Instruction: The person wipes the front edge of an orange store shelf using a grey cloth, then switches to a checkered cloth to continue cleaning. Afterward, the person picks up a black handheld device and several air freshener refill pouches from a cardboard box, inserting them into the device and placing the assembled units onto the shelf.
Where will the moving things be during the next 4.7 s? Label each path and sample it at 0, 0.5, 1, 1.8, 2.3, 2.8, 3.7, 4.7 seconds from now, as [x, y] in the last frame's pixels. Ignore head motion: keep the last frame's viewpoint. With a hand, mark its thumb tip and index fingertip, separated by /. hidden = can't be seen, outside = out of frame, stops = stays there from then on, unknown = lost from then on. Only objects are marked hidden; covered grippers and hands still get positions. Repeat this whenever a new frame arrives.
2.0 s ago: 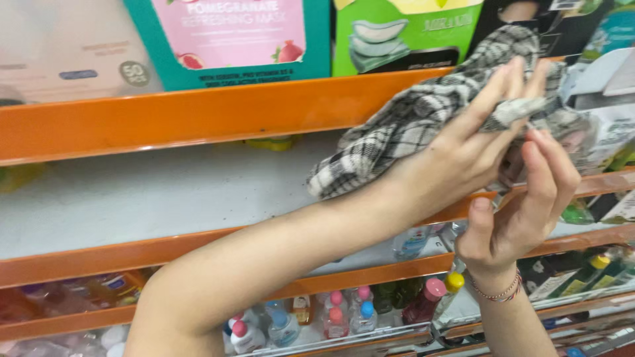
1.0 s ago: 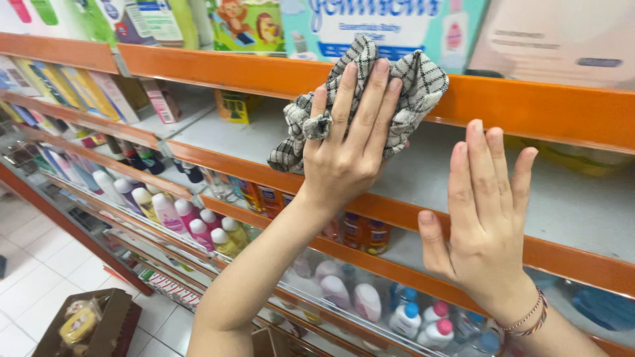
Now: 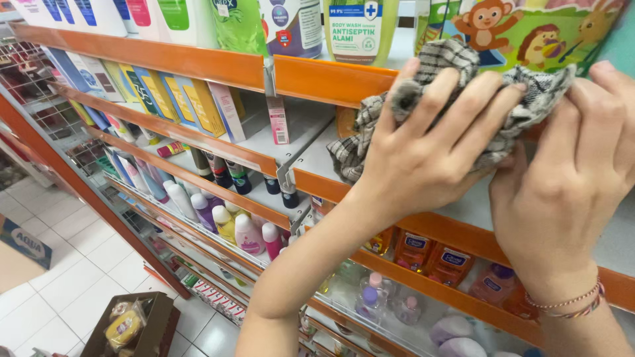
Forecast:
grey checkered cloth: [446, 104] [360, 97] [318, 83] [399, 192] [366, 174] [369, 202] [360, 201] outside
left hand: [492, 138]/[498, 81] [412, 114]/[389, 73] [349, 87]/[308, 73] [429, 217]/[411, 184] [402, 194]/[380, 170] [389, 204]/[397, 189] [366, 213]/[386, 195] outside
right hand: [530, 162]/[544, 120] [539, 168]/[559, 146] [464, 171]/[491, 109] [464, 247]/[480, 203] [476, 238]/[477, 220] [472, 237]/[470, 234] [467, 244]/[467, 235] outside

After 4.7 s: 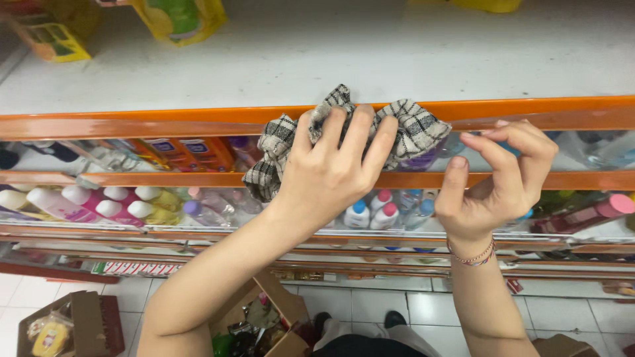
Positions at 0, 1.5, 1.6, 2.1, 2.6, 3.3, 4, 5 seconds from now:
grey checkered cloth: [342, 134] outside outside outside [553, 112] [504, 178] [587, 172] [579, 183]
left hand: [370, 145]/[384, 114] outside outside outside [599, 155]/[617, 113] [521, 203]/[549, 178] [611, 193]/outside [612, 208]/[614, 190]
right hand: [458, 154]/[465, 139] outside outside outside outside outside outside outside

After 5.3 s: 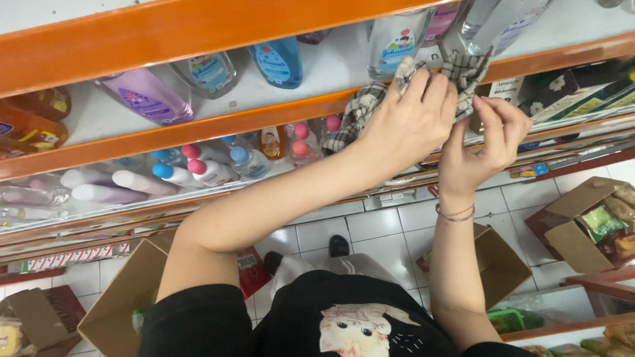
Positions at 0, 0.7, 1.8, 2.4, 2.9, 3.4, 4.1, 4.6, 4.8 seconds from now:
grey checkered cloth: [407, 99] [289, 116] [67, 166] outside outside outside outside outside outside
left hand: [437, 113]/[441, 86] [319, 125]/[321, 89] [158, 159]/[146, 133] [76, 176]/[64, 160] [1, 183]/outside outside outside outside outside
right hand: [465, 119]/[473, 100] [421, 105]/[422, 94] [206, 163]/[192, 157] [120, 178]/[101, 171] [24, 184]/outside outside outside outside outside

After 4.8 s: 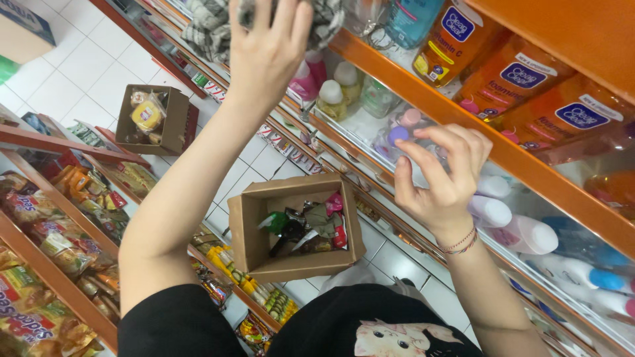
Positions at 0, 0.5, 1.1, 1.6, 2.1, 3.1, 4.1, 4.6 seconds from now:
grey checkered cloth: [260, 22] [211, 186] [296, 203] [347, 204] [334, 226] stops
black handheld barcode scanner: [290, 233] [290, 233] [290, 233] [290, 233] [290, 233] [300, 230] [276, 304] outside
white Glade air freshener pouch: hidden hidden hidden [320, 219] [293, 218] [300, 202] [327, 281] [434, 303]
left hand: [289, 31]/[296, 5] [245, 187]/[175, 183] [291, 237]/[285, 231] [314, 226]/[316, 227] [303, 219]/[304, 218] [298, 234]/[296, 232] [297, 335]/[301, 280] outside
right hand: [404, 157]/[402, 146] [275, 209]/[284, 145] [300, 216]/[297, 194] [331, 212]/[330, 208] [311, 226]/[302, 211] [310, 200]/[315, 201] [301, 274]/[304, 247] [475, 355]/[425, 289]

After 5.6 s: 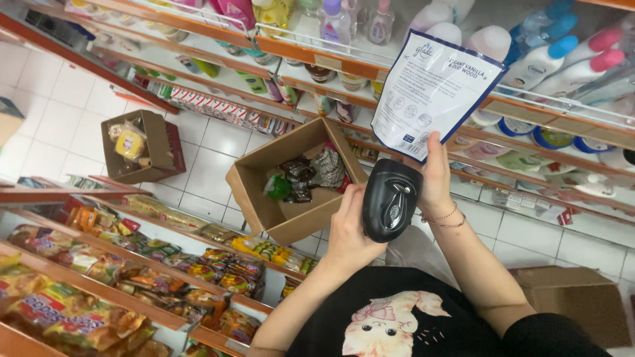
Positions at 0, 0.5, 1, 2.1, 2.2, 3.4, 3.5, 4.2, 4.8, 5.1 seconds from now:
black handheld barcode scanner: [391, 199] [368, 181] [338, 111] outside outside outside outside [293, 23] [241, 184] [250, 175]
white Glade air freshener pouch: [435, 95] [426, 84] [460, 12] outside hidden outside outside hidden hidden hidden
left hand: [391, 227]/[378, 189] [367, 210]/[375, 164] [363, 145]/[384, 60] outside outside outside outside [330, 67]/[311, 42] [261, 183]/[247, 183] [266, 178]/[256, 176]
right hand: [438, 133]/[416, 122] [427, 130]/[407, 108] [413, 74]/outside outside outside unknown

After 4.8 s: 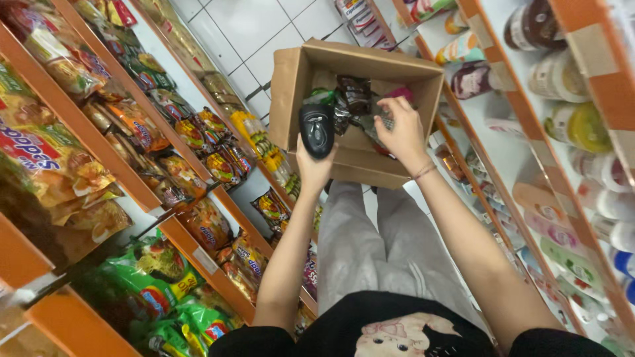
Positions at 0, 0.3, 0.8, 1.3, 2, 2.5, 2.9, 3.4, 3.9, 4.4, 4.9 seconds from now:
black handheld barcode scanner: [316, 130] [322, 115] [322, 120] [348, 136] [555, 299] outside outside outside outside hidden hidden
brown Stella air freshener pouch: [354, 94] [354, 94] [346, 93] [390, 118] outside outside outside outside outside hidden hidden
left hand: [336, 144]/[319, 129] [333, 127]/[323, 115] [335, 134]/[325, 124] [357, 166]/[355, 137] [544, 333]/[569, 298] outside outside outside unknown
right hand: [376, 117]/[379, 103] [357, 119]/[356, 110] [354, 113]/[352, 106] [390, 169]/[393, 157] [589, 273]/[630, 256] [630, 325]/outside outside outside unknown

